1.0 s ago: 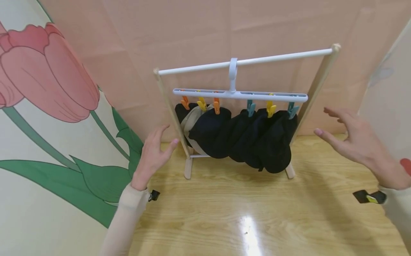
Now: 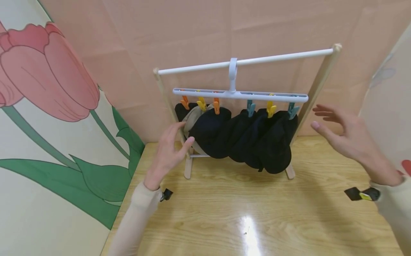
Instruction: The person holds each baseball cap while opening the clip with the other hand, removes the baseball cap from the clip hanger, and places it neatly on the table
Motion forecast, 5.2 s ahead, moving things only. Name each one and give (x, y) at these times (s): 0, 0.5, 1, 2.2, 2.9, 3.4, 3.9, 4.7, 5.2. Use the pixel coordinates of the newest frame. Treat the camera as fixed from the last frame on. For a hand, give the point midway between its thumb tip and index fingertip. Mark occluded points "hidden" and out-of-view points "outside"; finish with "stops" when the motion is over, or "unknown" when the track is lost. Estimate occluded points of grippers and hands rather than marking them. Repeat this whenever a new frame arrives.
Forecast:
left hand: (197, 130) (210, 130) (221, 131) (259, 128) (271, 128) (280, 126) (286, 126) (291, 124) (290, 123)
right hand: (322, 115) (318, 112) (313, 110) (302, 106) stops

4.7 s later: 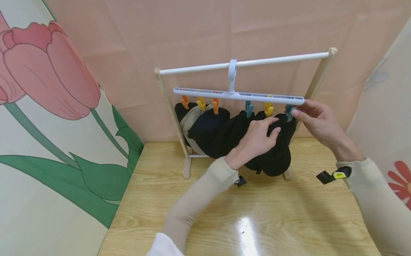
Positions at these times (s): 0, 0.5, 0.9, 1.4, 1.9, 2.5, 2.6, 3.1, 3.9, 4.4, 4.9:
black baseball cap with small logo: (277, 146) (278, 147) (277, 147) (277, 147) (276, 147) (275, 148) (275, 148) (275, 152) (282, 158) (287, 160) (292, 160)
teal hanger clip: (289, 113) (289, 113) (288, 113) (288, 113) (288, 113) (288, 112) (288, 113) (287, 112) (288, 109) (293, 108) (297, 104)
left hand: (288, 124) (287, 123) (286, 122) (286, 122) (286, 124) (285, 126) (286, 126) (287, 130) (288, 132) (291, 135) (294, 134)
right hand: (298, 108) (298, 108) (297, 105) (295, 104) (295, 103) (296, 102) (296, 103) (297, 104) (297, 107) (302, 107) (306, 114)

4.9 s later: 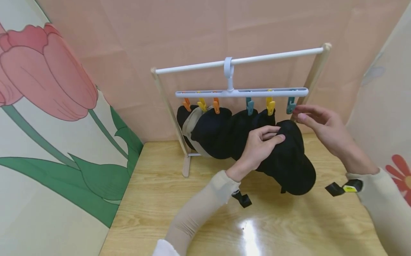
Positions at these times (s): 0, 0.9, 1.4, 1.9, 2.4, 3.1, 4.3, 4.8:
black baseball cap with small logo: (290, 159) (294, 168) (296, 170) (297, 171) (297, 171) (303, 178) (283, 186) (268, 186)
left hand: (292, 133) (298, 142) (300, 145) (302, 146) (300, 147) (296, 153) (268, 164) (255, 164)
right hand: (304, 113) (320, 143) (320, 164) (322, 174) (323, 174) (331, 171) (312, 172) (296, 173)

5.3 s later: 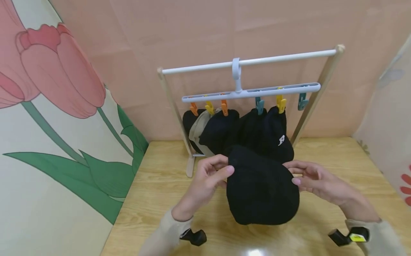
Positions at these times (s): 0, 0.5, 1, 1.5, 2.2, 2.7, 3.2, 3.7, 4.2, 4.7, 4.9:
black baseball cap with small logo: (261, 187) (253, 187) (236, 187) (226, 189) (215, 188) (207, 187) (203, 189) (201, 192) (201, 194) stops
left hand: (243, 170) (228, 174) (212, 173) (201, 175) (190, 175) (183, 176) (180, 179) (179, 182) (182, 185) (186, 187) (187, 187)
right hand: (296, 174) (291, 172) (277, 172) (267, 174) (255, 175) (248, 177) (242, 180) (238, 184) (237, 187) stops

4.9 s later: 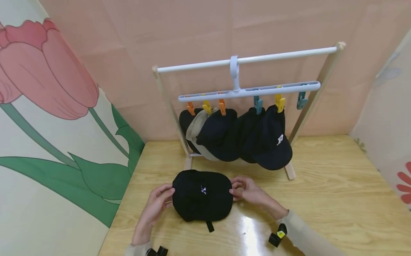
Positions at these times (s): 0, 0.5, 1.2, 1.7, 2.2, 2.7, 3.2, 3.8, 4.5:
left hand: (184, 189) (184, 188) (184, 188) (182, 186) (178, 180) (180, 171) (191, 164) (210, 158) (230, 153)
right hand: (237, 187) (236, 189) (237, 189) (239, 189) (242, 184) (247, 180) (260, 170) (276, 152) (292, 131)

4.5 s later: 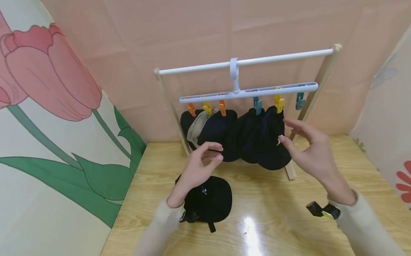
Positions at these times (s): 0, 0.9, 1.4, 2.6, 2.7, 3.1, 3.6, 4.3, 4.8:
left hand: (230, 153) (251, 142) (260, 130) (273, 121) (273, 120) (277, 118) (275, 118) stops
right hand: (291, 131) (289, 113) (286, 105) (285, 97) (284, 98) (285, 98) (284, 96) stops

